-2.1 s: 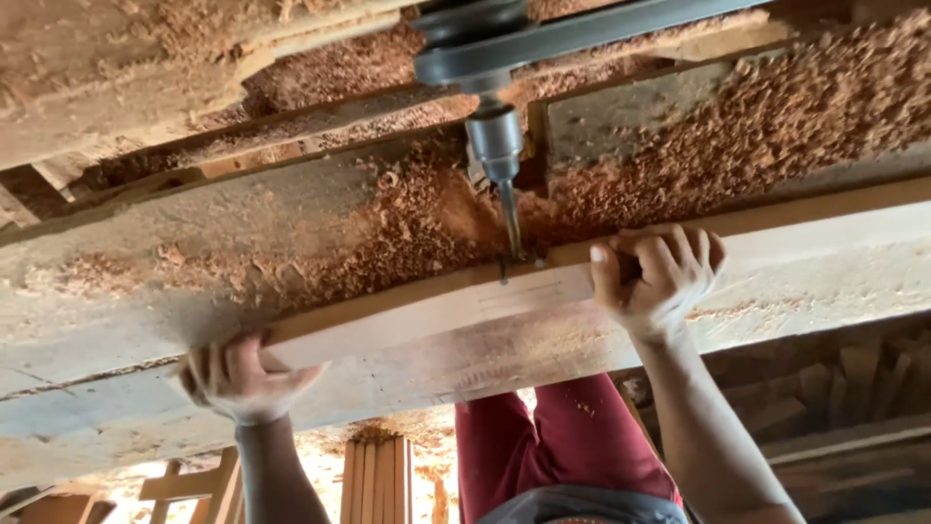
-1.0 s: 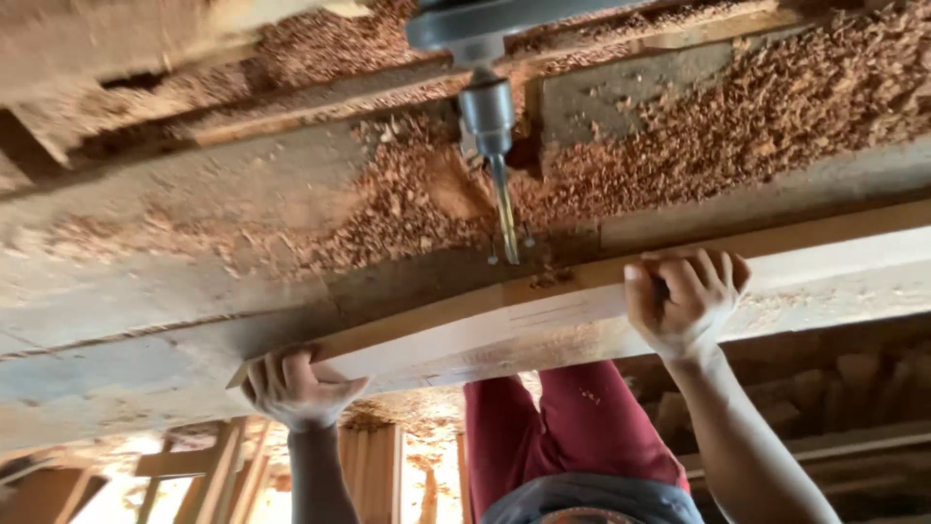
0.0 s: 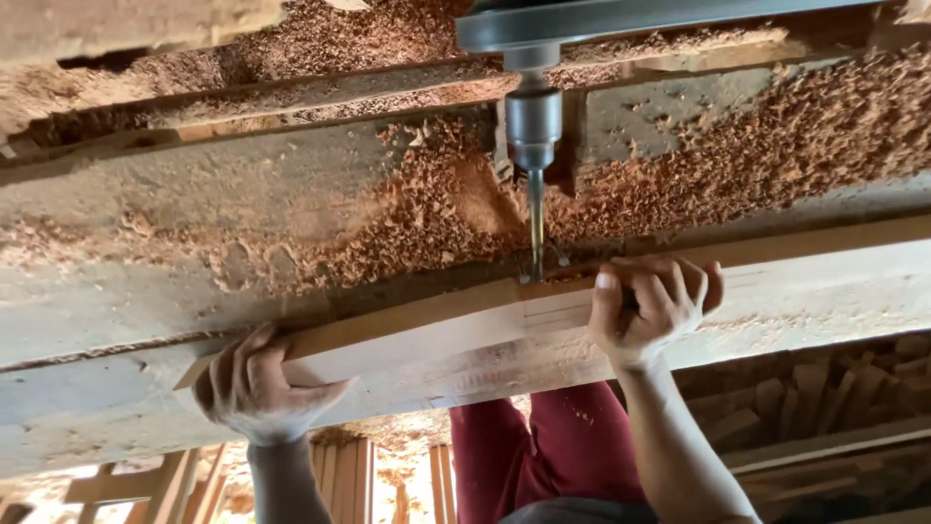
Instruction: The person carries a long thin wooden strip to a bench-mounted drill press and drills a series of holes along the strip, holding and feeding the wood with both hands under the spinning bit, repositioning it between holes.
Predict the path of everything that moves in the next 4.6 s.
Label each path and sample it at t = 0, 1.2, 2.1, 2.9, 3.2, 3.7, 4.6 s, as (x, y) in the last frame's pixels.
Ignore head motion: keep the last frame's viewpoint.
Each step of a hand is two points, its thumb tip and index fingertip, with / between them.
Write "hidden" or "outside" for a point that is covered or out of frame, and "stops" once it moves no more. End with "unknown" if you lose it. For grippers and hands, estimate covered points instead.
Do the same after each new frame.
long pale wooden strip: (560, 307) (579, 290) (577, 274) (575, 305) (570, 301) (562, 291) (568, 283)
left hand: (353, 369)/(286, 348) (348, 357)/(279, 346) (335, 342)/(271, 338) (353, 377)/(290, 364) (325, 346)/(285, 353) (338, 358)/(271, 353) (344, 338)/(275, 347)
right hand: (611, 268)/(606, 273) (651, 236)/(632, 280) (657, 215)/(640, 271) (615, 307)/(649, 262) (616, 292)/(650, 259) (594, 283)/(661, 238) (596, 275)/(659, 233)

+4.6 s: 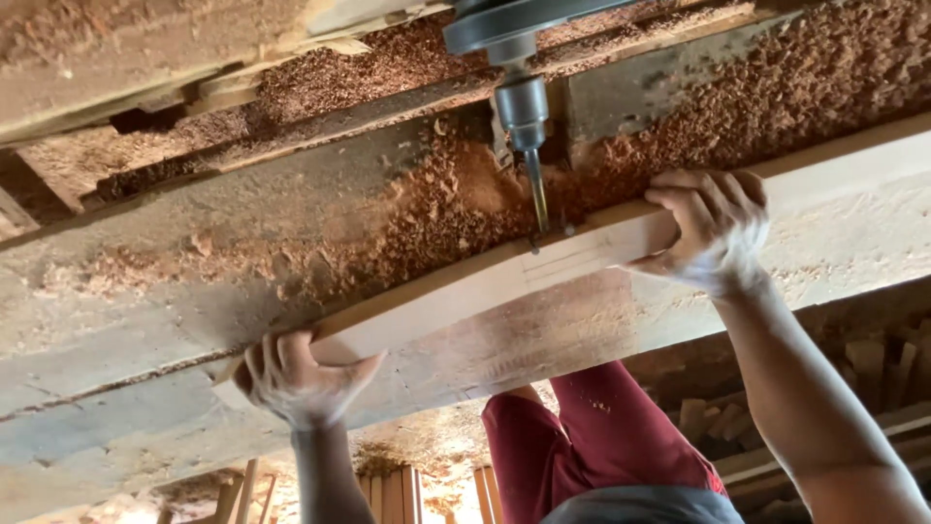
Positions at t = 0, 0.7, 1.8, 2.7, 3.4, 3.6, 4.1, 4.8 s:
long pale wooden strip: (579, 252) (573, 255) (568, 255) (611, 290) (580, 281) (585, 265) (590, 260) (603, 251)
left hand: (378, 329)/(318, 344) (354, 295)/(294, 297) (351, 349)/(297, 341) (414, 380)/(353, 372) (392, 374)/(336, 372) (394, 351)/(330, 344) (391, 350)/(334, 342) (386, 346)/(333, 348)
right hand: (606, 243)/(659, 194) (615, 269)/(655, 219) (594, 267)/(650, 195) (625, 314)/(643, 262) (626, 241)/(632, 262) (636, 221)/(635, 248) (637, 210)/(633, 234) (678, 189)/(655, 237)

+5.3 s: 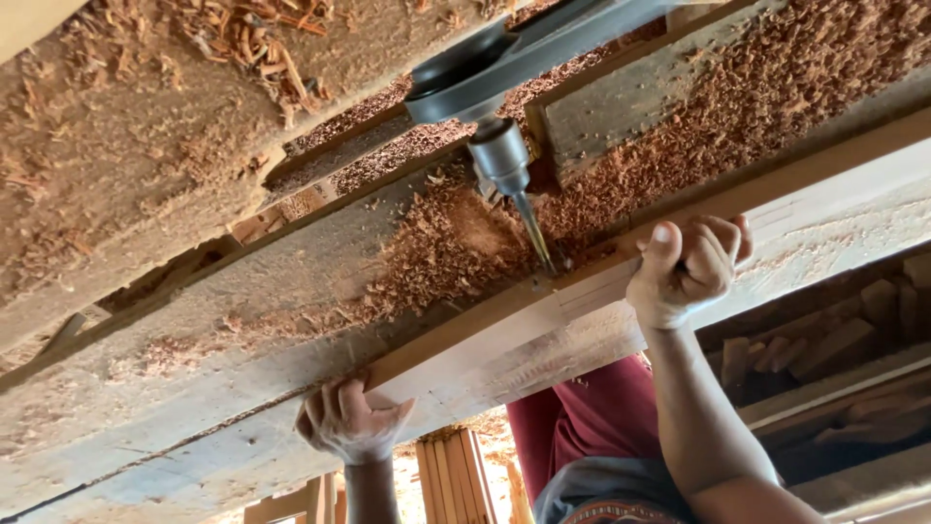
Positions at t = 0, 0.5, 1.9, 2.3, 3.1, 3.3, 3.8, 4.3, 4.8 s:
long pale wooden strip: (604, 284) (603, 276) (605, 266) (601, 277) (583, 287) (588, 293) (586, 286) (585, 283) (579, 279)
left hand: (411, 386)/(362, 393) (409, 382)/(360, 391) (426, 356)/(372, 341) (501, 309)/(449, 329) (496, 332)/(447, 346) (505, 339)/(452, 349) (499, 328)/(449, 342) (493, 321)/(447, 341) (492, 312)/(439, 333)
right hand: (665, 226)/(652, 265) (660, 219)/(659, 263) (667, 255)/(708, 186) (651, 285)/(709, 194) (649, 263)/(688, 205) (657, 267)/(691, 209) (645, 242)/(692, 204) (642, 232)/(693, 204) (636, 235)/(692, 199)

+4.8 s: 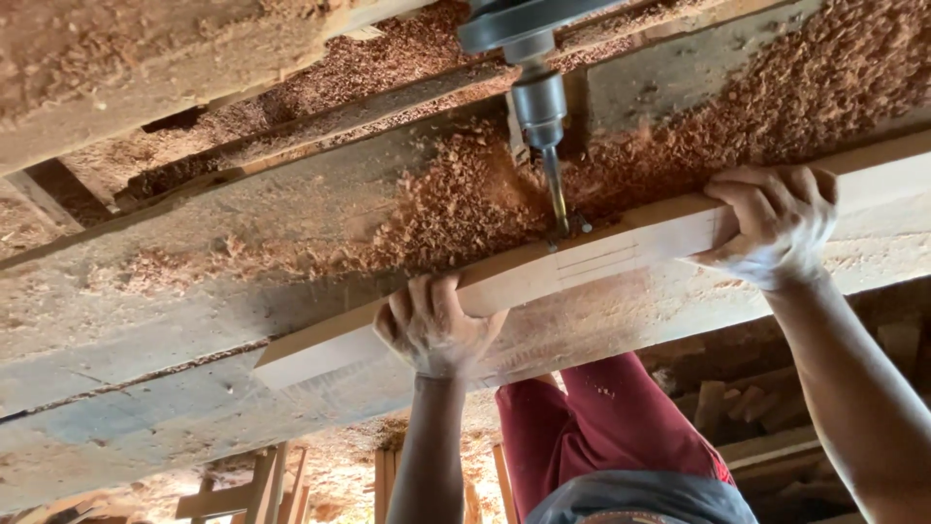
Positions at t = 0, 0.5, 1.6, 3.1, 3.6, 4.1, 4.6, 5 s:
long pale wooden strip: (599, 253) (607, 264) (606, 255) (606, 248) (571, 267) (576, 263) (599, 257) (596, 253)
left hand: (507, 276)/(451, 288) (517, 291)/(463, 307) (515, 289)/(458, 296) (494, 296)/(451, 275) (435, 324)/(405, 298) (416, 341)/(365, 324) (426, 335)/(368, 333) (445, 315)/(380, 314)
right hand: (659, 221)/(719, 190) (667, 224)/(720, 192) (669, 229)/(723, 186) (656, 257)/(714, 179) (616, 275)/(662, 196) (615, 269)/(669, 193) (651, 259)/(704, 189) (664, 257)/(720, 184)

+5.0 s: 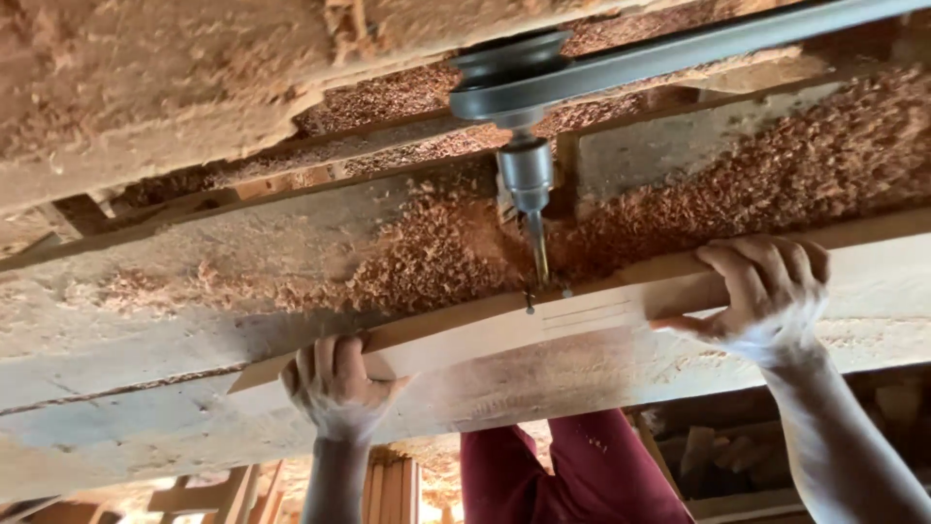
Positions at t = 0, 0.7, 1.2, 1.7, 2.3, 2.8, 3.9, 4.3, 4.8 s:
long pale wooden strip: (582, 309) (521, 323) (519, 387) (509, 422) (488, 386) (485, 352) (499, 333) (508, 329) (517, 322)
left hand: (422, 355)/(357, 347) (440, 339)/(412, 321) (412, 416)/(392, 382) (330, 474)/(332, 446) (352, 397)/(321, 389) (352, 363)/(306, 352) (348, 363)/(305, 348) (347, 361)/(309, 346) (351, 356)/(304, 343)
right hand: (651, 319)/(714, 251) (584, 336)/(641, 263) (521, 404)/(566, 356) (589, 404)/(618, 375) (580, 363)/(577, 353) (590, 321)/(584, 317) (638, 294)/(603, 309) (635, 294)/(602, 303) (629, 296)/(605, 295)

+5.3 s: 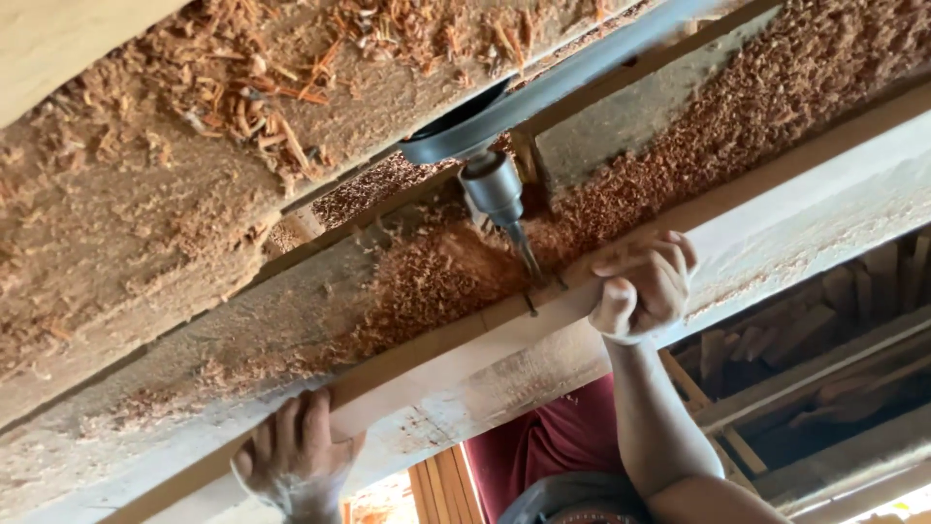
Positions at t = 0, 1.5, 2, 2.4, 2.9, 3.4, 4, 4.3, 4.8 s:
long pale wooden strip: (509, 327) (508, 362) (505, 354) (496, 355) (498, 350) (498, 345) (495, 337) (492, 333) (498, 341)
left hand: (359, 385)/(310, 396) (438, 393)/(391, 392) (441, 391)/(387, 389) (438, 396)/(385, 390) (440, 395)/(386, 395) (439, 393)/(382, 393) (429, 384)/(375, 385) (428, 378)/(371, 377) (433, 385)/(374, 381)
right hand: (622, 276)/(596, 275) (602, 312)/(597, 304) (606, 292)/(605, 299) (627, 287)/(604, 299) (621, 273)/(605, 300) (619, 273)/(608, 296) (622, 263)/(610, 291) (621, 259)/(611, 286) (596, 267)/(612, 271)

